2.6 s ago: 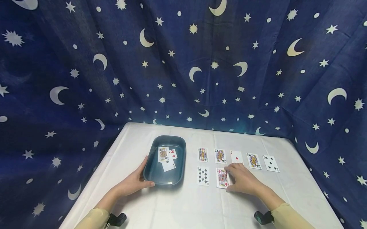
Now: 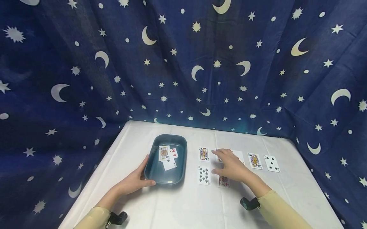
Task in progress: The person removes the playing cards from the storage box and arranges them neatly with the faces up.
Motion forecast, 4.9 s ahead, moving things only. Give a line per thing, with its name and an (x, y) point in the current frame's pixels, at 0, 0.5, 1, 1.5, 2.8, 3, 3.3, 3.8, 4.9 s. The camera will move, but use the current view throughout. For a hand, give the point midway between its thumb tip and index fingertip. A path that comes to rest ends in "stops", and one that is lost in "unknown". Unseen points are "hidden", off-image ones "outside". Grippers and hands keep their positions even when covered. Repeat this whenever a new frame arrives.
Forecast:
right hand: (213, 162) (180, 152) (166, 154) (166, 156) (166, 159) (165, 159) (165, 159) (165, 159) (167, 155)

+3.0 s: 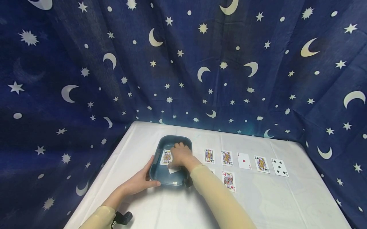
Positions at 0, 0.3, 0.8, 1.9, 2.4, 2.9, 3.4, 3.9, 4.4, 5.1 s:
king of spades card: (167, 157) (167, 157) (167, 158) (168, 154) (186, 148) (218, 156) (241, 173) (249, 183) stops
right hand: (170, 160) (170, 160) (170, 160) (172, 156) (190, 149) (222, 157) (245, 175) (253, 186) stops

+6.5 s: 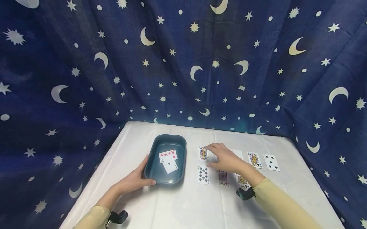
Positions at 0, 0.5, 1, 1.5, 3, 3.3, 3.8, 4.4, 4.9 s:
right hand: (207, 157) (180, 157) (172, 162) (172, 165) (173, 165) (173, 165) (173, 165) (173, 167) (173, 169)

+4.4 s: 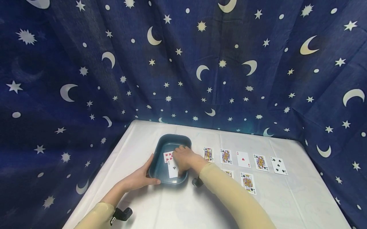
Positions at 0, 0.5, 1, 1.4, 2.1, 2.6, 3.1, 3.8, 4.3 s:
right hand: (177, 167) (177, 169) (177, 171) (177, 173) (177, 175) (177, 176) (177, 175) (177, 176) (181, 164)

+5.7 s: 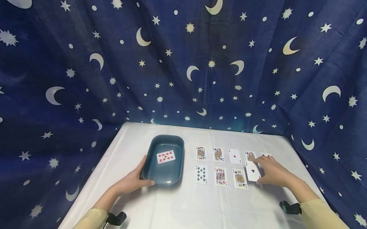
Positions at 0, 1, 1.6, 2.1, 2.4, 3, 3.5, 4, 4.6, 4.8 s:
ace of clubs card: (253, 171) (258, 180) stops
right hand: (257, 173) (262, 184) (263, 184) (263, 185) (260, 181) (229, 160) (191, 152) (172, 156) (162, 169) (163, 171)

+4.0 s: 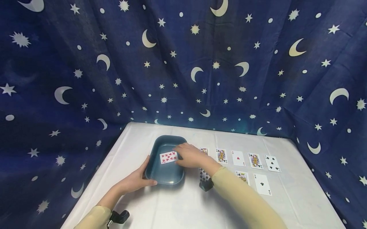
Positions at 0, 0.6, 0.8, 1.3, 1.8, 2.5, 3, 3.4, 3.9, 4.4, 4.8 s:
nine of hearts card: (169, 157) (167, 157) (166, 158) (165, 158) (163, 160) (164, 162) (164, 163) (164, 163) (163, 163) (162, 165) (159, 168)
right hand: (175, 157) (165, 169) (166, 171) (164, 173) (166, 169) (168, 165) (169, 165) (169, 164) (168, 164) (167, 166) (163, 169)

